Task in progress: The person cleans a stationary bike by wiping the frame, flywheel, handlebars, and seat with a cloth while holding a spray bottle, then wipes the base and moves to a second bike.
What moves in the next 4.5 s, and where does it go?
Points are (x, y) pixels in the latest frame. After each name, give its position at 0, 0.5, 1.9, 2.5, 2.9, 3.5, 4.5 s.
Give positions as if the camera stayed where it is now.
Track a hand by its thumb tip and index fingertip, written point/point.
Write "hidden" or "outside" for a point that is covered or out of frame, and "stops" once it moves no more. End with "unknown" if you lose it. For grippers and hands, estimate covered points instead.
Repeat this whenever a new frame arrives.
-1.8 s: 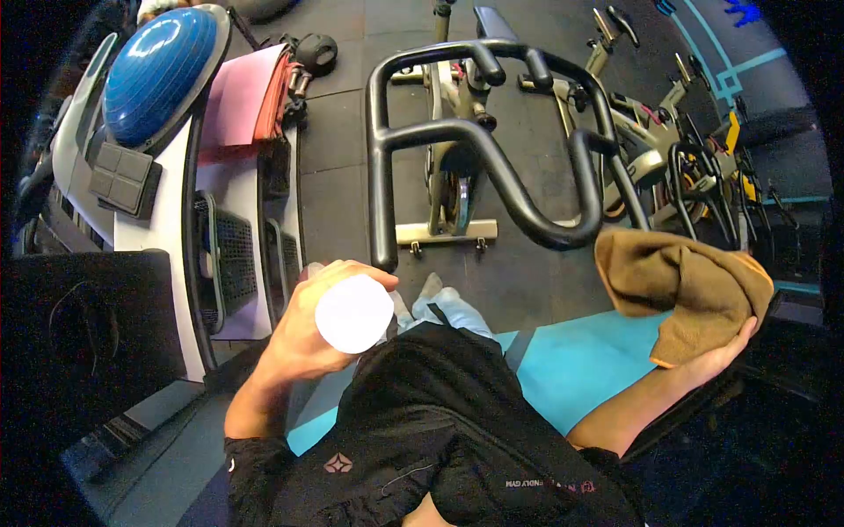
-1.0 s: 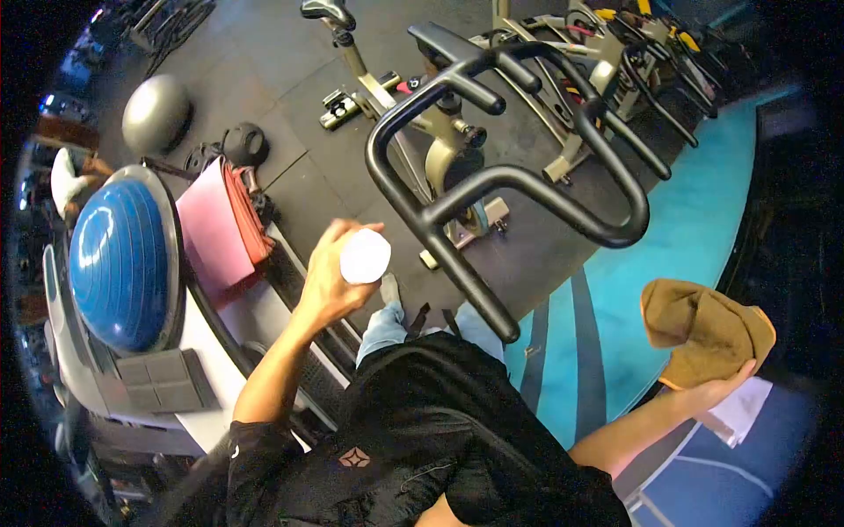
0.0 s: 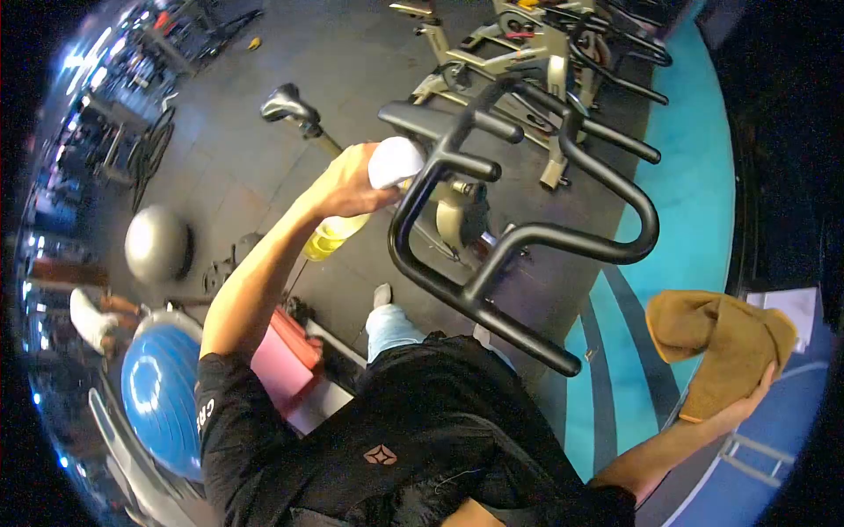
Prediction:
spray bottle with white top and yellow liquid: (367, 194) (290, 213) (294, 200) (280, 165) (282, 162) (280, 168) (320, 194)
yellow-brown cleaning cloth: (723, 345) (460, 128) (491, 151) (455, 190) (352, 406) (650, 268) (483, 271)
left hand: (391, 195)/(401, 171) (300, 217)/(315, 193) (306, 201)/(317, 183) (286, 171)/(300, 162) (286, 167)/(299, 161) (287, 169)/(291, 165) (325, 201)/(344, 190)
right hand: (771, 367)/(764, 346) (420, 130)/(432, 104) (503, 91)/(525, 119) (386, 216)/(408, 203) (320, 479)/(382, 451) (698, 330)/(693, 334) (461, 291)/(497, 271)

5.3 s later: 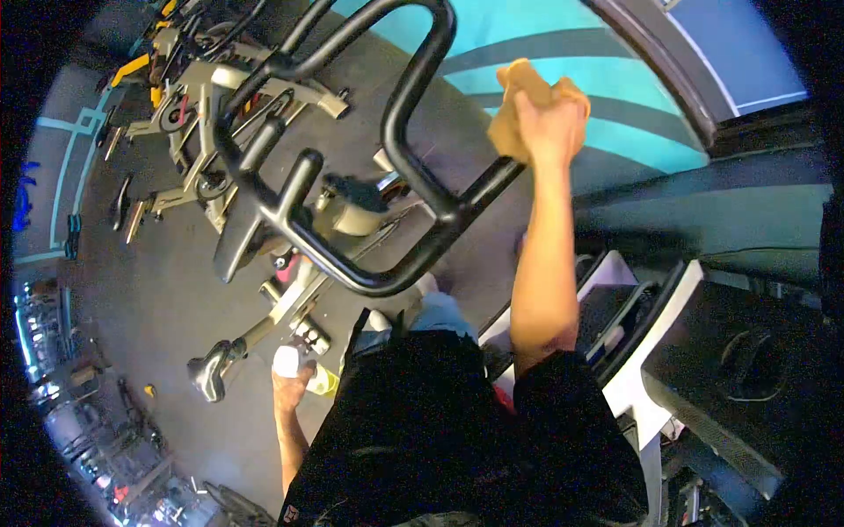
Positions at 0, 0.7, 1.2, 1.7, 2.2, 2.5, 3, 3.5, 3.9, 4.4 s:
spray bottle with white top and yellow liquid: (299, 368) (252, 405) (249, 411) (257, 417) (264, 397) (283, 400) (295, 413) (292, 415) (283, 414) (275, 407)
yellow-brown cleaning cloth: (525, 112) (494, 173) (254, 232) (410, 313) (293, 272) (246, 214) (147, 211) (283, 159) (127, 165) (213, 251)
left hand: (313, 365)/(302, 342) (263, 404)/(255, 384) (259, 414)/(253, 394) (264, 416)/(258, 399) (268, 395)/(261, 376) (289, 396)/(276, 379) (299, 408)/(285, 394) (296, 413)/(283, 396) (286, 410)/(275, 393) (281, 404)/(270, 388)
right hand: (511, 93)/(539, 95) (463, 176)/(487, 157) (256, 270)/(228, 245) (421, 310)/(432, 287) (271, 256)/(286, 200) (198, 155)/(195, 83) unknown

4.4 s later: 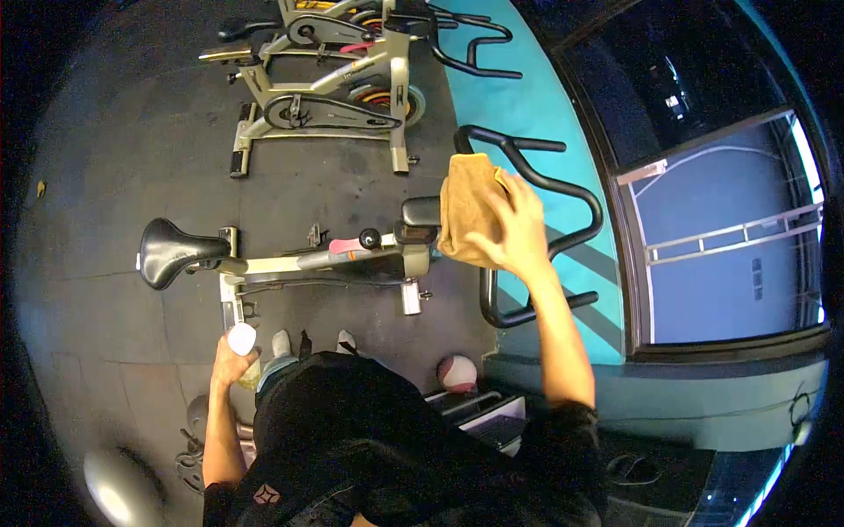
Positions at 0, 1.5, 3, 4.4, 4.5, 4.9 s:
spray bottle with white top and yellow liquid: (244, 350) (258, 321) (372, 276) (367, 267) (361, 271) (333, 276)
yellow-brown cleaning cloth: (472, 208) (459, 204) (429, 318) (416, 251) (421, 261) (417, 248)
left hand: (257, 353)/(254, 329) (272, 330)/(277, 303) (387, 279)/(387, 261) (368, 280)/(386, 261) (364, 284)/(381, 266) (338, 289)/(351, 269)
right hand: (473, 234)/(488, 199) (440, 193)/(445, 194) (480, 310)/(456, 294) (440, 257)/(430, 249) (456, 264)/(445, 251) (437, 263)/(432, 251)

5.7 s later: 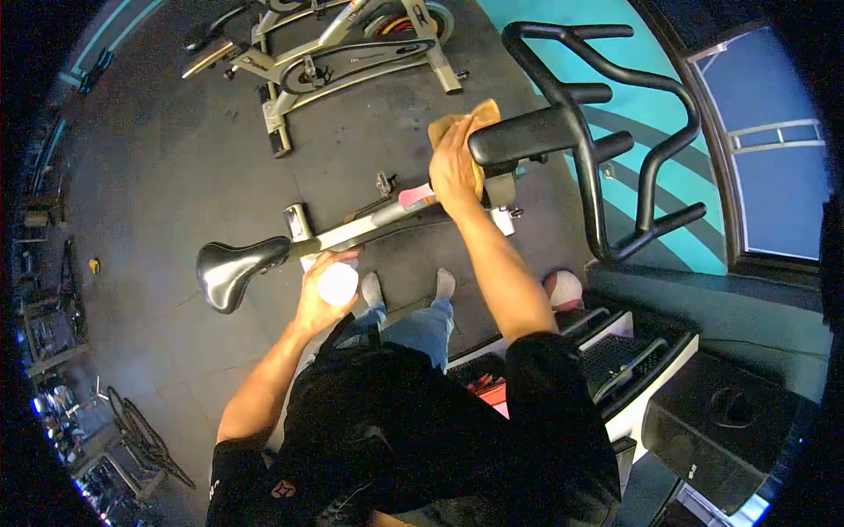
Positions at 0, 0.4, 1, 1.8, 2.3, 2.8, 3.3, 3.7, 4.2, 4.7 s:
spray bottle with white top and yellow liquid: (338, 285) (307, 301) (330, 278) (497, 269) (468, 307) (488, 296) (525, 306) (500, 119) (458, 71) outside
yellow-brown cleaning cloth: (462, 142) (461, 173) (506, 177) (603, 156) (679, 233) (687, 236) (673, 132) (650, 199) (685, 230) (719, 211)
left hand: (355, 287)/(353, 257) (323, 301)/(317, 269) (347, 285)/(353, 254) (521, 272)/(520, 238) (486, 297)/(479, 266) (504, 291)/(501, 257) (549, 304)/(537, 257) (551, 156)/(523, 92) (479, 77)/(484, 67) (571, 6)/outside
right hand: (440, 153)/(448, 134) (452, 195)/(454, 180) (530, 165)/(536, 155) (568, 155)/(595, 133) (674, 235)/(681, 225) (701, 268)/(703, 247) (657, 131)/(668, 123) (639, 221)/(643, 201) (694, 240)/(687, 239) (734, 220)/(729, 219)

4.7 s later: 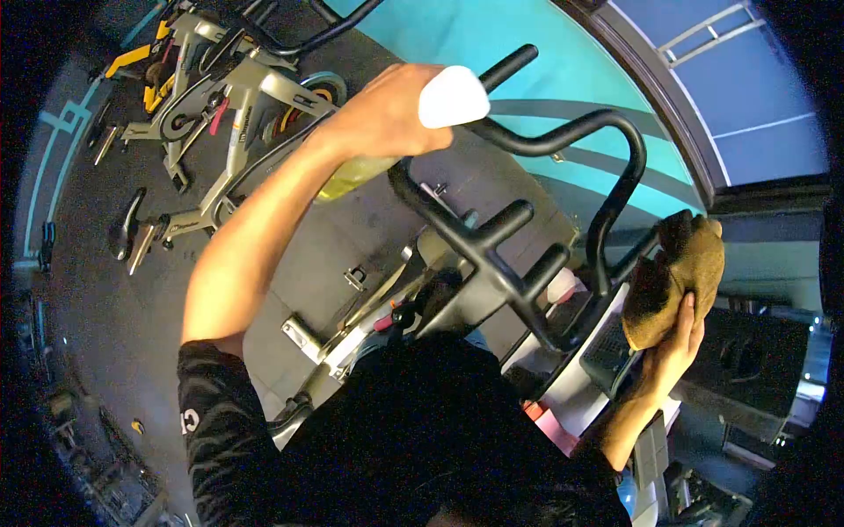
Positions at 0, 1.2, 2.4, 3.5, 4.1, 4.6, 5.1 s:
spray bottle with white top and yellow liquid: (409, 129) (310, 297) (287, 319) (302, 328) (337, 365) (370, 378) (355, 406)
yellow-brown cleaning cloth: (675, 279) (485, 82) (543, 129) (638, 305) (493, 111) (518, 134) (495, 132)
left hand: (446, 127)/(444, 105) (327, 307)/(326, 273) (304, 325)/(295, 284) (323, 333)/(318, 302) (355, 360)/(337, 332) (379, 370)/(356, 346) (362, 401)/(340, 381)
right hand: (691, 297)/(688, 277) (444, 96)/(464, 94) (559, 105)/(555, 107) (671, 316)/(667, 286) (452, 124)/(453, 114) (508, 158)/(501, 149) (455, 128)/(455, 124)

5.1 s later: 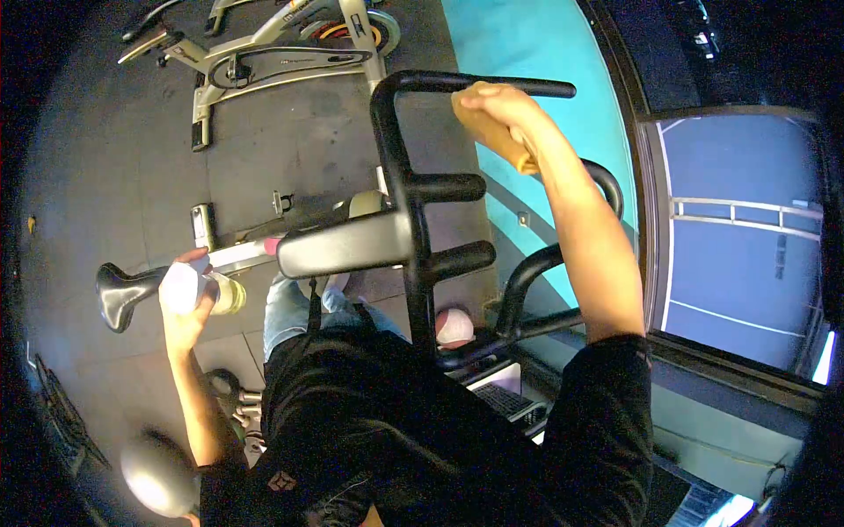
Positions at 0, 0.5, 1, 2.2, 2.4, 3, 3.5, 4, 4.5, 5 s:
spray bottle with white top and yellow liquid: (198, 290) (215, 237) (227, 240) (148, 301) (140, 306) (151, 302) (170, 326) (218, 373) (209, 435) (176, 416)
yellow-brown cleaning cloth: (493, 129) (499, 117) (580, 174) (497, 238) (479, 162) (441, 300) (468, 244) (466, 341) (485, 304) (318, 291)
left hand: (208, 290)/(201, 254) (228, 243)/(230, 206) (244, 242)/(246, 206) (159, 307)/(162, 280) (153, 313)/(153, 286) (164, 311)/(166, 283) (188, 333)/(188, 305) (232, 375)/(227, 347) (220, 429)/(203, 407) (190, 412)/(175, 390)
right hand: (463, 101)/(464, 102) (472, 137)/(472, 125) (563, 207)/(563, 193) (484, 227)/(502, 205) (447, 145)/(462, 144) (428, 351)/(434, 337) (449, 229)/(464, 226) (427, 353)/(435, 345) (486, 297)/(477, 263) (251, 304)/(257, 291)

